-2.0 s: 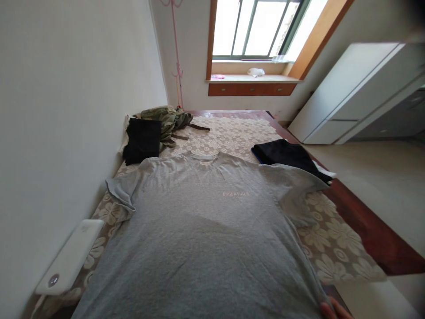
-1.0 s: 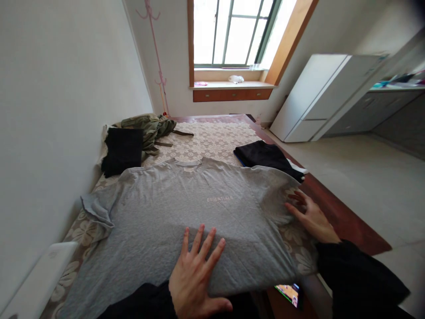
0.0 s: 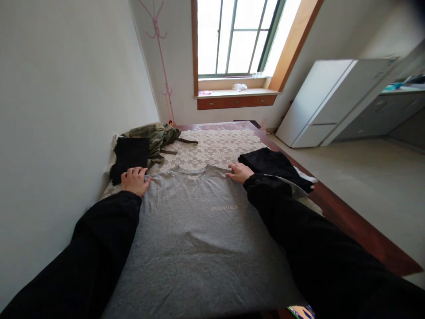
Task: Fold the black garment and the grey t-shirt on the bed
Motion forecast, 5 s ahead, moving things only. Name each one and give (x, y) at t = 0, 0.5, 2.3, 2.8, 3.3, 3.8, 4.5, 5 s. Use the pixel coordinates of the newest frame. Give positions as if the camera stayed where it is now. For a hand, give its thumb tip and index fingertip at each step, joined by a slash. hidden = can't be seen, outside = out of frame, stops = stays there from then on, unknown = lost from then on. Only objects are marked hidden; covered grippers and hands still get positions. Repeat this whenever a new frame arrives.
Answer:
grey t-shirt: (196, 232) (194, 231) (183, 220) (184, 222) (190, 231) (176, 198) (175, 212) (174, 206)
left hand: (149, 178)/(147, 172) (144, 168)/(141, 168) (223, 284)/(239, 257) (232, 293)/(244, 264) (224, 213)/(222, 199) (242, 188)/(239, 178) (249, 177)/(251, 174) (246, 185)/(238, 179)
right hand: (227, 174)/(227, 171) (230, 165)/(231, 163) (297, 198)/(306, 191) (298, 191)/(305, 195) (250, 186)/(252, 185) (277, 236)/(272, 227) (281, 239)/(263, 229) (254, 207)/(247, 207)

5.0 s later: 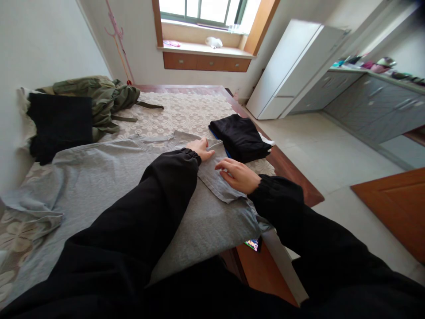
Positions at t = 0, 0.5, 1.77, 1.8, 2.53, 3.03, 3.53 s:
grey t-shirt: (136, 182) (167, 199) (148, 201) (148, 201) (151, 202) (148, 203) (146, 208)
left hand: (215, 153)/(208, 147) (175, 165)/(173, 157) (76, 209)/(88, 193) (83, 213)/(96, 200) (78, 236)/(79, 214) (53, 234)/(55, 227) (41, 240)/(53, 230)
right hand: (221, 173)/(215, 173) (206, 174)/(204, 159) (179, 178)/(174, 171) (179, 178)/(174, 171) (179, 178)/(175, 171) (162, 177)/(154, 169) (119, 170)/(112, 170)

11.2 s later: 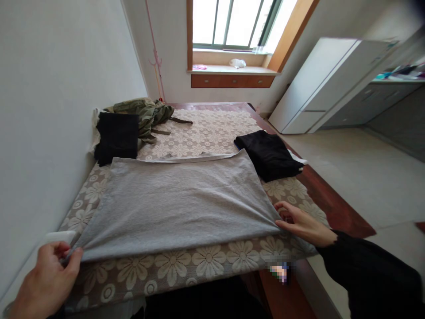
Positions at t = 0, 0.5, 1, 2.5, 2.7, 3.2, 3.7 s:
grey t-shirt: (186, 202) (181, 207) (187, 204) (180, 205) (182, 203) (186, 206) (172, 202)
right hand: (271, 221)/(273, 215) (246, 206)/(246, 199) (206, 169)/(204, 159) (202, 188)/(200, 166) (202, 188)/(199, 167) (200, 188)/(195, 170) (210, 181)/(199, 171)

